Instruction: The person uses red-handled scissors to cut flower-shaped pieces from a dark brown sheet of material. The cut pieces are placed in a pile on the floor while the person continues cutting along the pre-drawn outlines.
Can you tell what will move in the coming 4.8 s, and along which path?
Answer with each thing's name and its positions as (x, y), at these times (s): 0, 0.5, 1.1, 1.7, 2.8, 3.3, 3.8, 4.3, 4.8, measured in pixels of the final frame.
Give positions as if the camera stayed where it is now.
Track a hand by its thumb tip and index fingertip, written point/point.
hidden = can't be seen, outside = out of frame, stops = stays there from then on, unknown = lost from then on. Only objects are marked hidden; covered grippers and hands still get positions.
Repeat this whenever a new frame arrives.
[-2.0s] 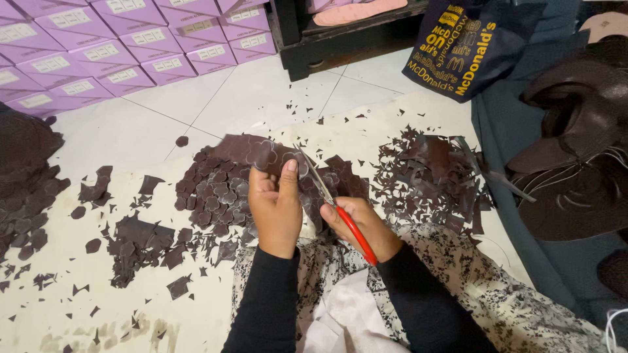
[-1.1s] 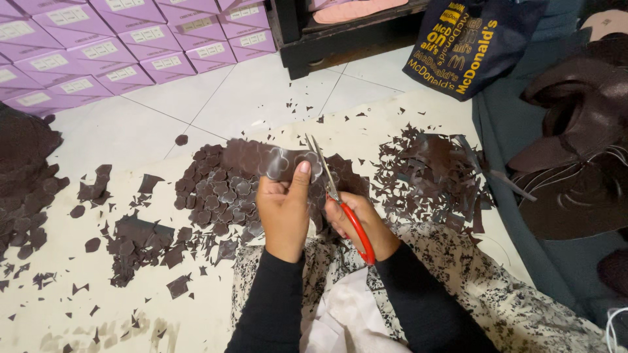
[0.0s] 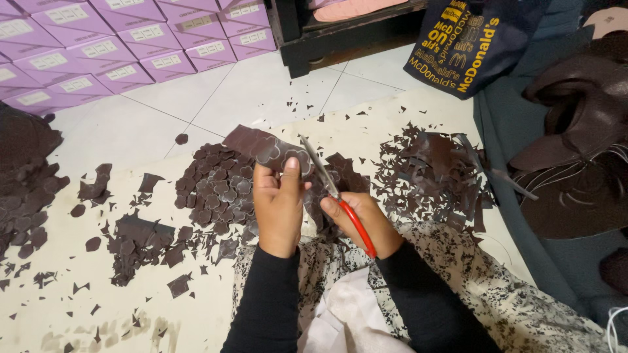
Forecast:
red-handled scissors: (339, 199) (367, 182) (350, 188) (334, 208) stops
brown strip with flower outlines: (267, 149) (344, 150) (297, 156) (289, 154) (294, 145) (294, 144) (307, 137) (296, 153) (295, 150)
left hand: (292, 161)/(289, 151) (323, 198)/(330, 165) (297, 168)/(299, 161) (291, 167)/(290, 160) (293, 168)/(288, 158) (290, 169)/(283, 159) (303, 173)/(298, 174) (294, 171)/(290, 162) (299, 172)/(297, 169)
right hand: (325, 202)/(334, 222) (353, 179)/(342, 183) (337, 194)/(333, 208) (323, 214)/(322, 226) (322, 212)/(330, 228) (321, 213)/(334, 229) (327, 209)/(325, 223) (323, 212)/(330, 229) (327, 215)/(330, 231)

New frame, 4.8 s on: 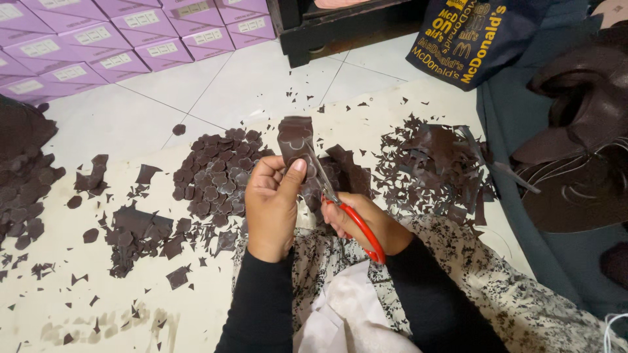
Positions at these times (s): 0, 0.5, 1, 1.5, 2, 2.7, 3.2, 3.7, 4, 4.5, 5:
brown strip with flower outlines: (295, 141) (290, 133) (290, 132) (294, 141) (310, 140) (314, 140) (327, 150) (325, 156) (323, 157) (332, 151) (320, 156)
left hand: (299, 164)/(297, 161) (297, 161)/(294, 161) (293, 160)/(289, 159) (288, 159)/(286, 157) (302, 163)/(308, 166) (293, 164)/(296, 168) (293, 160)/(299, 169) (291, 162)/(297, 170) (290, 161)/(295, 167) (301, 163)/(306, 168) (299, 160)/(307, 166)

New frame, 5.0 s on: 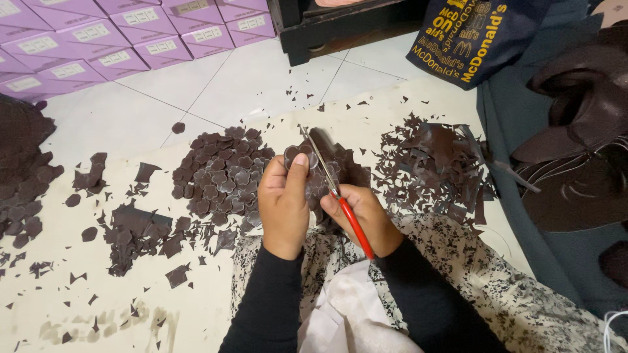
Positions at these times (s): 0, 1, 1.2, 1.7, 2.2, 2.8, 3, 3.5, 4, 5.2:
red-handled scissors: (339, 197) (344, 201) (342, 203) (340, 204) (335, 208) (335, 207) (337, 207) (334, 207) stops
brown strip with flower outlines: (321, 155) (347, 150) (338, 160) (342, 159) (332, 155) (334, 159) (335, 154) (333, 155) (332, 154) (327, 158)
left hand: (300, 159)/(307, 164) (310, 162)/(318, 164) (308, 161)/(317, 165) (303, 164)/(312, 167) (299, 165)/(308, 169) (298, 165)/(307, 167) (300, 164)/(309, 166) (298, 164)/(307, 169) (297, 168)/(306, 170) (290, 169)/(299, 170)
right hand: (324, 197)/(323, 213) (332, 203)/(328, 217) (329, 204)/(326, 219) (332, 211)/(332, 222) (324, 210)/(321, 220) (327, 216)/(322, 221) (327, 210)/(318, 217) (327, 216)/(320, 219) (324, 212)/(324, 223) (322, 215)/(328, 232)

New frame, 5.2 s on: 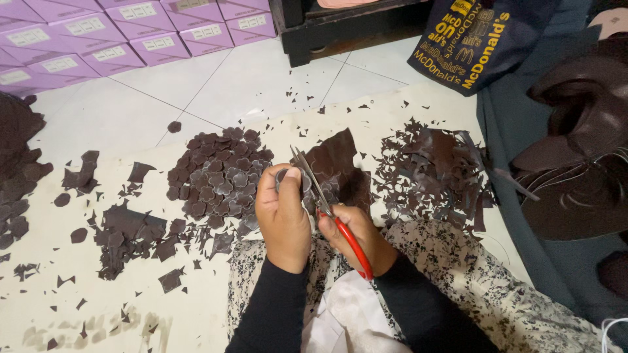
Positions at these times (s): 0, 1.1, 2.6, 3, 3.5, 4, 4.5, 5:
red-handled scissors: (333, 216) (335, 209) (330, 221) (332, 218) (375, 190) (385, 175) stops
brown strip with flower outlines: (330, 163) (328, 166) (327, 188) (327, 188) (352, 198) (348, 203) (357, 193) (341, 179)
brown flower-shaped cutout: hidden (292, 168) (277, 178) (274, 179) (323, 185) (251, 163) hidden hidden
left hand: (291, 173)/(300, 174) (300, 170)/(305, 169) (276, 180)/(281, 182) (274, 178)/(287, 171) (323, 185)/(332, 187) (252, 161)/(251, 160) (362, 227)/(351, 171) (329, 193)/(340, 174)
right hand: (323, 220)/(328, 238) (325, 216)/(331, 231) (322, 226)/(331, 247) (327, 219)/(337, 246) (343, 206)/(365, 192) (357, 190)/(366, 189) (368, 187)/(366, 182) (356, 190)/(362, 185)

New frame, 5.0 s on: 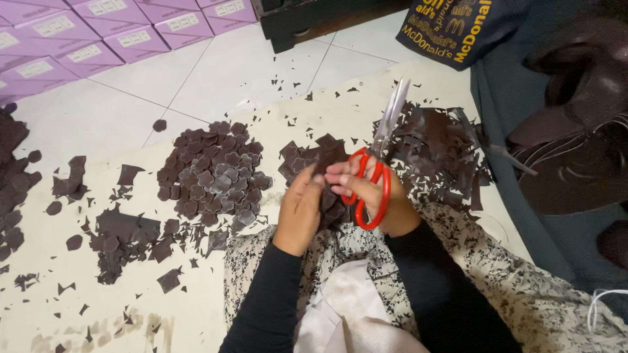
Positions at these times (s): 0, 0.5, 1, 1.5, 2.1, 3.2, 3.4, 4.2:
red-handled scissors: (376, 159) (369, 165) (375, 157) (399, 156) (390, 163) (323, 202) (335, 192) (328, 205)
brown strip with flower outlines: (331, 169) (332, 195) (331, 210) (339, 188) (297, 187) (260, 182) (281, 166) (287, 176)
left hand: (320, 184)/(330, 163) (327, 185)/(334, 183) (336, 195)/(336, 193) (361, 219)/(354, 227) (330, 186)/(330, 173) (284, 172)/(290, 170) (286, 171)/(317, 192) (288, 179)/(296, 180)
right hand: (346, 179)/(353, 174) (339, 177)/(353, 173) (345, 175)/(355, 169) (364, 163)/(372, 157) (351, 171)/(361, 165) (306, 208)/(310, 216) (320, 196)/(310, 197) (320, 219)/(314, 222)

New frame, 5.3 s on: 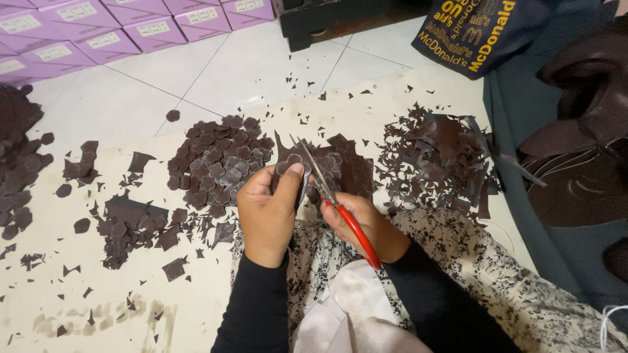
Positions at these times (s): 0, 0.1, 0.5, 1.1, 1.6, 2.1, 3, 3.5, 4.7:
brown strip with flower outlines: (292, 167) (292, 167) (285, 171) (281, 180) (279, 186) (281, 186) (309, 173) (309, 173) hidden
left hand: (295, 168)/(301, 167) (294, 170)/(301, 168) (293, 172)/(299, 172) (290, 179)/(296, 185) (291, 188)/(296, 190) (293, 189)/(298, 194) (307, 174)/(315, 179) (309, 170)/(315, 168) (309, 168)/(294, 176)
right hand: (326, 208)/(328, 223) (325, 209)/(330, 224) (325, 212)/(330, 226) (326, 224)/(340, 233) (326, 230)/(346, 233) (330, 227)/(340, 234) (333, 207)/(336, 218) (334, 210)/(337, 220) (326, 207)/(359, 213)

